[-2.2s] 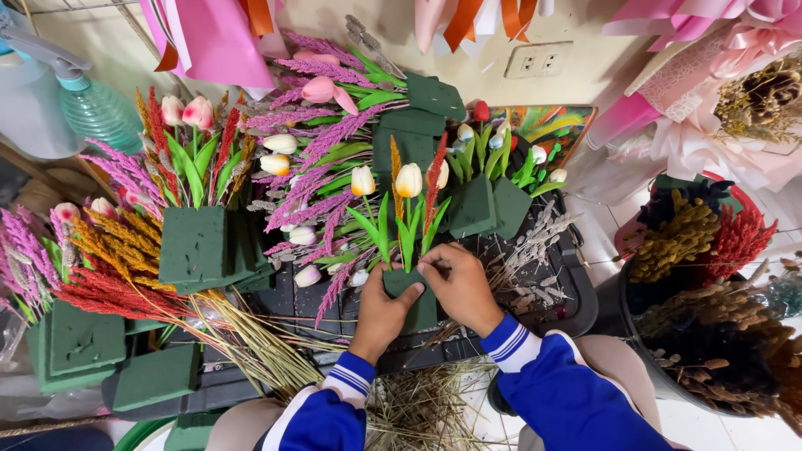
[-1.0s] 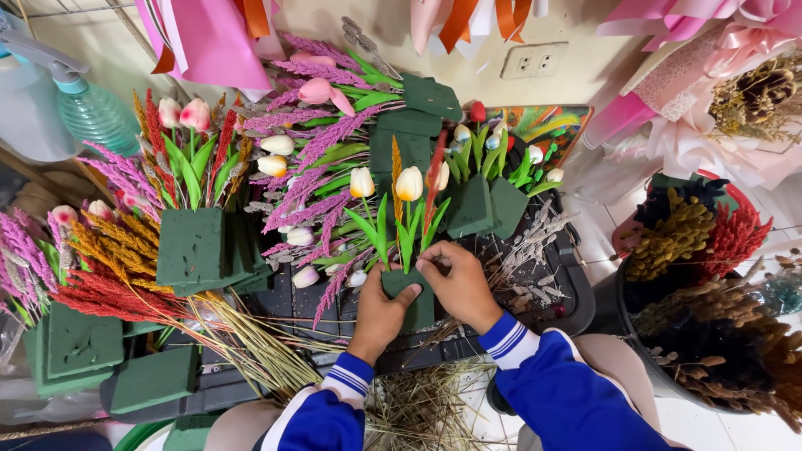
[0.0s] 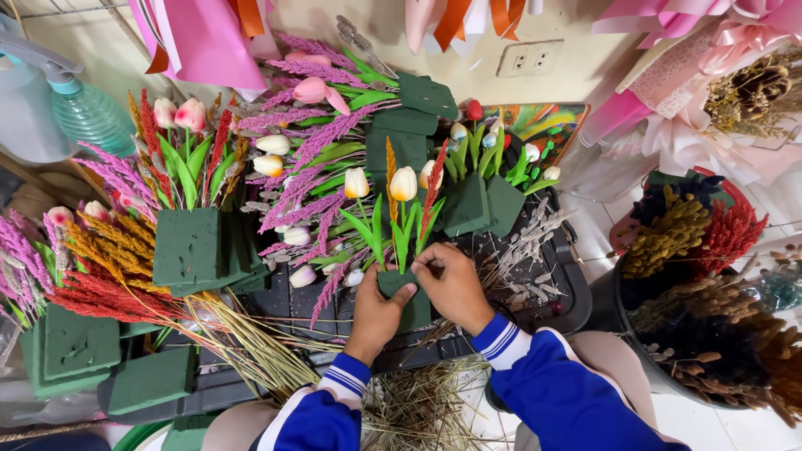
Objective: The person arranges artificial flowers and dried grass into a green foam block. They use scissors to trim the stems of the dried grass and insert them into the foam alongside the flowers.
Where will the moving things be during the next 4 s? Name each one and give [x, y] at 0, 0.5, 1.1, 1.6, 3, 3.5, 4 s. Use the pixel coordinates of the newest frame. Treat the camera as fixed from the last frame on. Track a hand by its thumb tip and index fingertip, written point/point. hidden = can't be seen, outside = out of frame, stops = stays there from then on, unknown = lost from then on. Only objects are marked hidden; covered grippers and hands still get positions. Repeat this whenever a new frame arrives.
green foam block with white tulips: [406, 298] [406, 298] [405, 300] [405, 300] [398, 289] [395, 287] [392, 284]
red dried grass stem: [434, 185] [438, 186] [431, 191] [432, 190] [427, 190] [447, 199] [434, 196]
right hand: [416, 266]/[416, 265] [416, 262]/[417, 264] [415, 266]/[418, 269] [414, 266]/[417, 266] [411, 266]/[410, 258] [406, 270]/[410, 267] [399, 269]/[406, 264]

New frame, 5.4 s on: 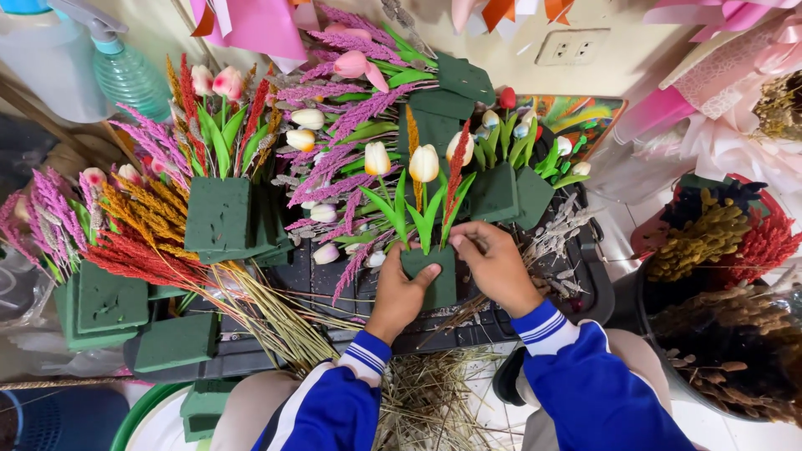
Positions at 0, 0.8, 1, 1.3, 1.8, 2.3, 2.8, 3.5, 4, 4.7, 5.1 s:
red dried grass stem: [456, 172] [460, 176] [462, 174] [461, 183] [454, 181] [454, 185] [461, 196] [464, 194] [505, 173] [491, 173] [502, 170]
right hand: [459, 237]/[448, 229] [443, 247]/[442, 246] [443, 247]/[441, 246] [440, 250]/[439, 251] [449, 247]/[444, 246] [445, 250]/[442, 248] [442, 252]/[440, 250] [441, 250]/[441, 248] [457, 235]/[455, 233] [450, 239]/[447, 238] [457, 234]/[454, 230]

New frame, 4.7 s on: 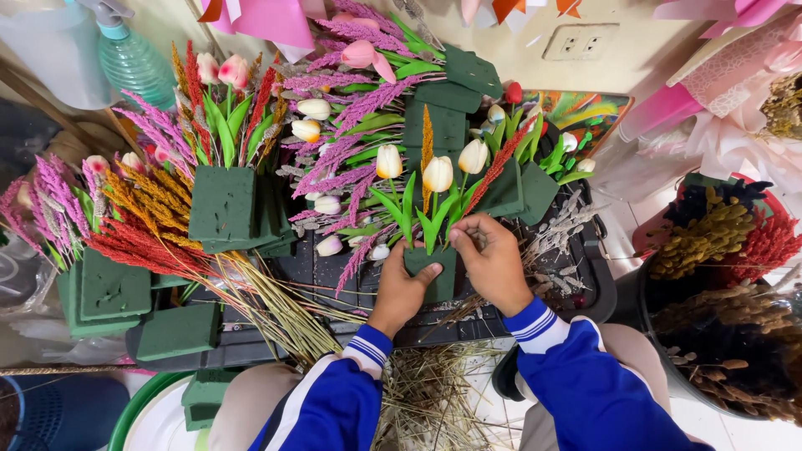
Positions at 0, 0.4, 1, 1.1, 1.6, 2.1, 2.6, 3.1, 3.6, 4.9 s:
red dried grass stem: [497, 167] [508, 163] [519, 153] [519, 153] [504, 157] [491, 163] [493, 165] [491, 168] [488, 174] [487, 180]
right hand: [455, 232]/[451, 231] [462, 227]/[458, 223] [474, 220]/[472, 216] [474, 220]/[471, 216] [467, 226]/[463, 224] [458, 232]/[454, 232] [461, 232]/[454, 232] [458, 236]/[452, 237] [457, 235]/[454, 236] [453, 240]/[448, 239]

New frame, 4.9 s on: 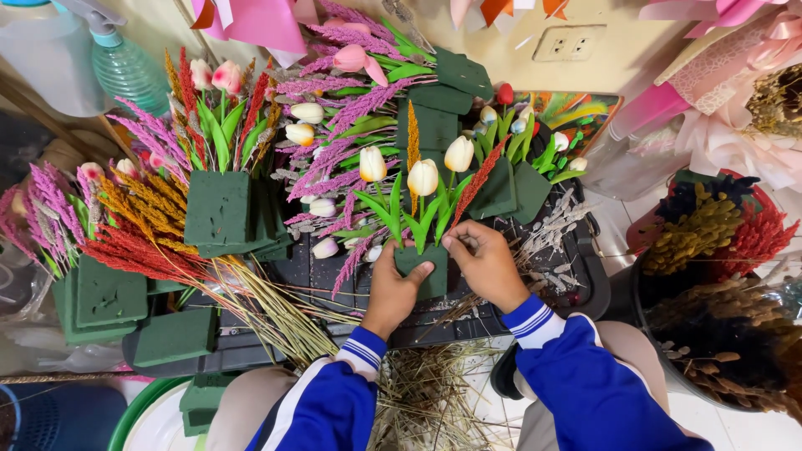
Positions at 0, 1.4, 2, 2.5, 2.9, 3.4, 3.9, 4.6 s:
green foam block with white tulips: [422, 269] [423, 272] [419, 269] [419, 267] [426, 256] stops
red dried grass stem: [479, 180] [467, 183] [472, 185] [465, 186] [471, 174] [460, 166] stops
left hand: [432, 265]/[420, 247] [431, 264]/[417, 246] [429, 264]/[416, 246] [429, 260]/[417, 244] [417, 279]/[397, 251] [221, 261]/[215, 251] [197, 289]/[199, 292] [191, 282]/[191, 287]
right hand: [446, 240]/[442, 239] [447, 240]/[444, 237] [445, 242]/[441, 239] [433, 278]/[434, 258] [435, 265]/[437, 249] [445, 262]/[451, 246] [452, 284]/[450, 266] [448, 295]/[444, 274]

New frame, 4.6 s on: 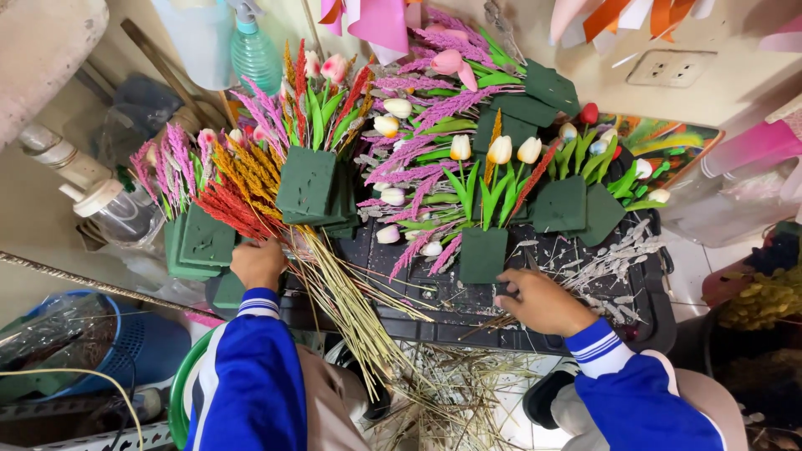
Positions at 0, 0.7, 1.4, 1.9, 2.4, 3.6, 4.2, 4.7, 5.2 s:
red dried grass stem: [236, 215] [51, 149] [439, 164] [463, 167] [465, 165] [465, 166] [454, 158] [440, 152] [436, 156]
dark-handled scissors: hidden hidden [542, 282] [545, 286] [546, 289] [521, 284] [514, 287] [489, 300] [489, 300]
left hand: [269, 245]/[268, 249] [122, 186]/[124, 185] [453, 226]/[453, 225] [468, 224]/[468, 223] [469, 223]/[469, 222] [470, 220]/[469, 219] [464, 213]/[465, 211] [448, 209]/[450, 208] [451, 211]/[453, 211]
right hand: [503, 300]/[501, 280] [499, 299]/[499, 276] [536, 311]/[543, 306] [548, 316]/[559, 296] [558, 322]/[570, 297] [532, 304]/[525, 284] [530, 307]/[518, 289] [496, 293]/[493, 290] [495, 256]/[500, 244]

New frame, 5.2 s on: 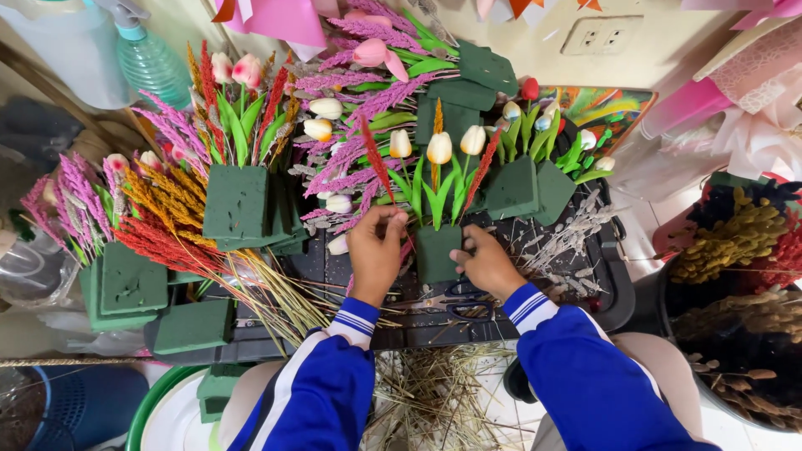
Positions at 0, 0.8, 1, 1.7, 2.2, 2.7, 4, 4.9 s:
red dried grass stem: [484, 165] [508, 187] [507, 187] [503, 185] [504, 186] [503, 184] [499, 181] [514, 166]
red dried grass stem: [376, 159] [384, 158] [387, 158] [388, 159] [398, 169] [398, 172] [401, 178] [396, 158]
left hand: [402, 215]/[403, 215] [411, 208]/[410, 208] [412, 209]/[411, 210] [417, 223]/[414, 222] [419, 231]/[418, 233] [418, 231]/[417, 233] [419, 233]/[418, 233] [438, 239]/[424, 221]

